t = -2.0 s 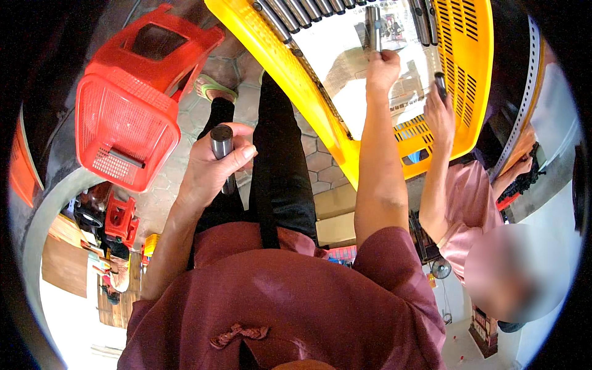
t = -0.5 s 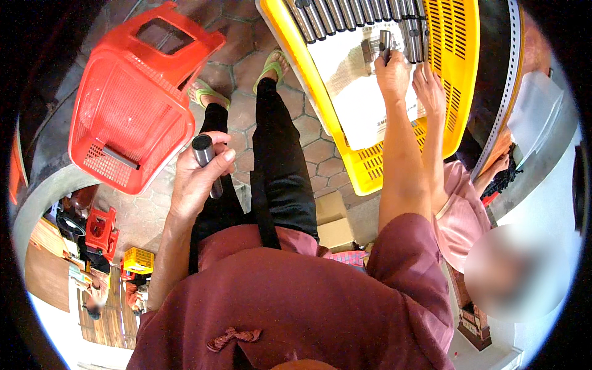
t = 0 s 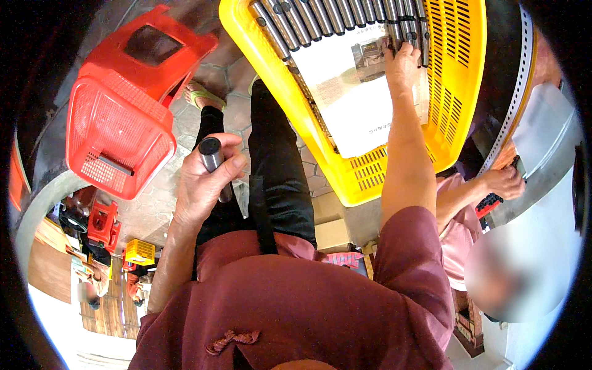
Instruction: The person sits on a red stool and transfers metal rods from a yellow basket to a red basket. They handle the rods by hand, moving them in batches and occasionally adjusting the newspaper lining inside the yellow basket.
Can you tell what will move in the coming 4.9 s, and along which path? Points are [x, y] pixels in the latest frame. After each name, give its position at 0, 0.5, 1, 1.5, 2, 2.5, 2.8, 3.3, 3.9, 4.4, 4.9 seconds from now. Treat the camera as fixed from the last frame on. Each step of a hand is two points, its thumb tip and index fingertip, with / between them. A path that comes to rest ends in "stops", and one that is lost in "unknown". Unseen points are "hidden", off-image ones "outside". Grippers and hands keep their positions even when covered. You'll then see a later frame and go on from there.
short metal tube: [216, 166] [215, 165] [216, 165] [220, 167] [219, 166] [219, 143] [310, 112] [391, 47] stops
left hand: [239, 157]/[236, 140] [240, 154]/[235, 139] [240, 154]/[237, 140] [243, 156]/[238, 142] [241, 151]/[238, 142] [200, 108]/[237, 103] [253, 120]/[270, 114] [247, 133]/[256, 134] [249, 137]/[260, 141] [250, 158]/[256, 160] [129, 163]/[121, 167]
right hand: [389, 49]/[402, 47] [391, 52]/[405, 51] [392, 50]/[403, 47] [391, 5]/outside [392, 2]/outside [243, 185]/[243, 143] [313, 137]/[332, 114] [387, 59]/[400, 57] [382, 55]/[400, 51] [392, 59]/[411, 56] [397, 91]/[409, 85]

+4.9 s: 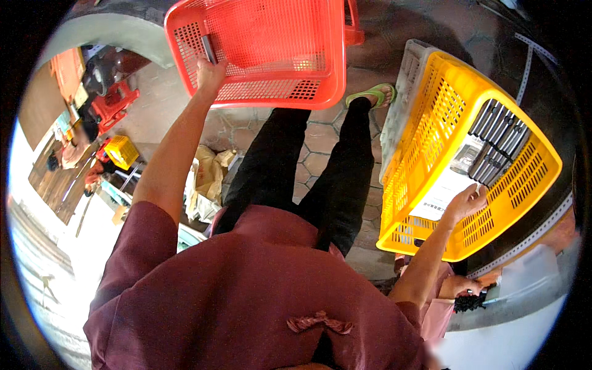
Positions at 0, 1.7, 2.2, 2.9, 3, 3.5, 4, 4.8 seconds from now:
short metal tube: [210, 51] [476, 155] [479, 149] [479, 143] [479, 143] [471, 151] stops
red plastic basket: [259, 51] [259, 51] [259, 51] [259, 51] [259, 51] [259, 51] [259, 51] [245, 38]
left hand: [223, 62]/[208, 59] [441, 221]/[456, 207] [419, 202]/[430, 189] [374, 174]/[385, 159] [361, 166]/[370, 152] [179, 82]/[156, 79] [194, 58]/[208, 55] [182, 87]/[189, 80]
right hand: [475, 184]/[483, 186] [470, 155]/[467, 157] [471, 150]/[479, 153] [471, 143]/[480, 149] [470, 145]/[479, 150] [449, 171]/[447, 171] [407, 185]/[408, 184] [422, 195]/[425, 192]

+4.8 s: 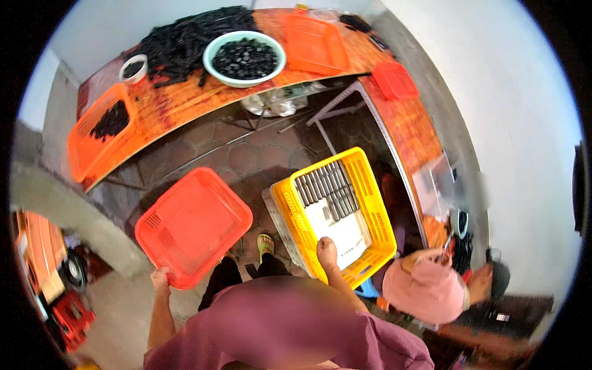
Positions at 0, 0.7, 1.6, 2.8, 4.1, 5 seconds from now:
red plastic basket: [193, 228] outside outside outside outside outside
left hand: [166, 267]/[168, 264] outside outside outside unknown
right hand: [320, 241]/[321, 240] [343, 212]/[346, 206] [193, 277]/[189, 269] [102, 366]/[105, 362] outside outside

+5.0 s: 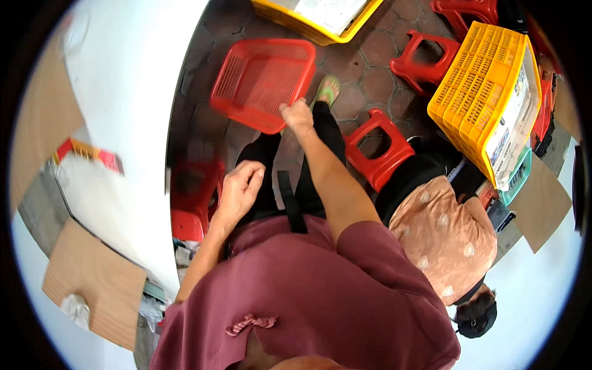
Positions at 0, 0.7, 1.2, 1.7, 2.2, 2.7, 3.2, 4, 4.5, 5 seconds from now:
red plastic basket: [264, 83] [268, 59] stops
folded newspaper sheet: [328, 12] [328, 12] [319, 3] outside outside [140, 63] [200, 33] stops
bunch of metal tubes: hidden hidden hidden hidden hidden hidden hidden outside outside [260, 9]
left hand: [260, 171]/[260, 170] [276, 47]/[270, 44] outside outside [221, 3]/outside [132, 64]/[126, 70] [175, 50]/[167, 45] outside outside [257, 18]/[250, 13]
right hand: [282, 105]/[300, 104] [292, 87]/[297, 83] [340, 4]/[366, 6] outside outside outside outside outside outside [266, 21]/[270, 5]

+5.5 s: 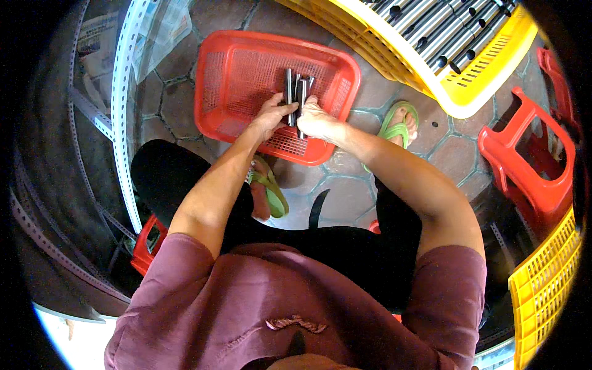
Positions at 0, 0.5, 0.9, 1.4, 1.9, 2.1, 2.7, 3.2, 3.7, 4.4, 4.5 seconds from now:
bunch of metal tubes: outside outside outside outside outside outside outside outside [186, 13] [251, 87] [249, 87]
left hand: [296, 104]/[294, 99] [242, 29]/[235, 21] outside outside outside outside outside unknown
right hand: [303, 118]/[307, 109] [294, 34]/[299, 49] outside outside outside outside outside outside [192, 3]/outside [245, 96]/[268, 84] [245, 100]/[265, 86]

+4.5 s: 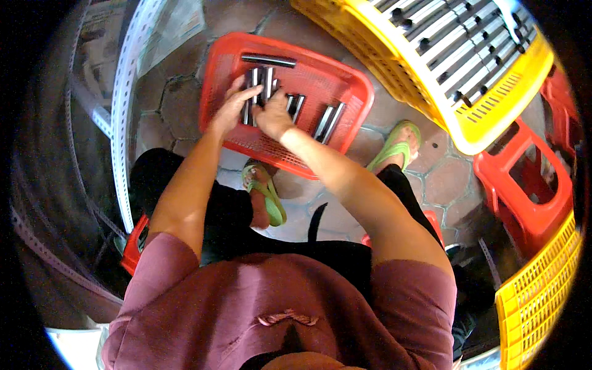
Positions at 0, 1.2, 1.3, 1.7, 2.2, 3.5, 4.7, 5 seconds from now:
bunch of metal tubes: [439, 46] [429, 31] [427, 29] [444, 29] [438, 33] [264, 118] [321, 105] [321, 105]
short metal tube: hidden hidden hidden hidden [517, 49] [517, 49] [517, 49] [502, 24]
left hand: [260, 86]/[254, 75] outside outside [466, 7]/[452, 1] [461, 15]/[453, 11] [268, 107]/[268, 93] [308, 108]/[303, 92] outside
right hand: [254, 106]/[274, 93] [455, 69]/[477, 71] [452, 71]/[472, 75] [444, 65]/[469, 60] [462, 40]/[464, 46] [270, 132]/[281, 100] [458, 112]/[433, 105] [500, 35]/[504, 35]

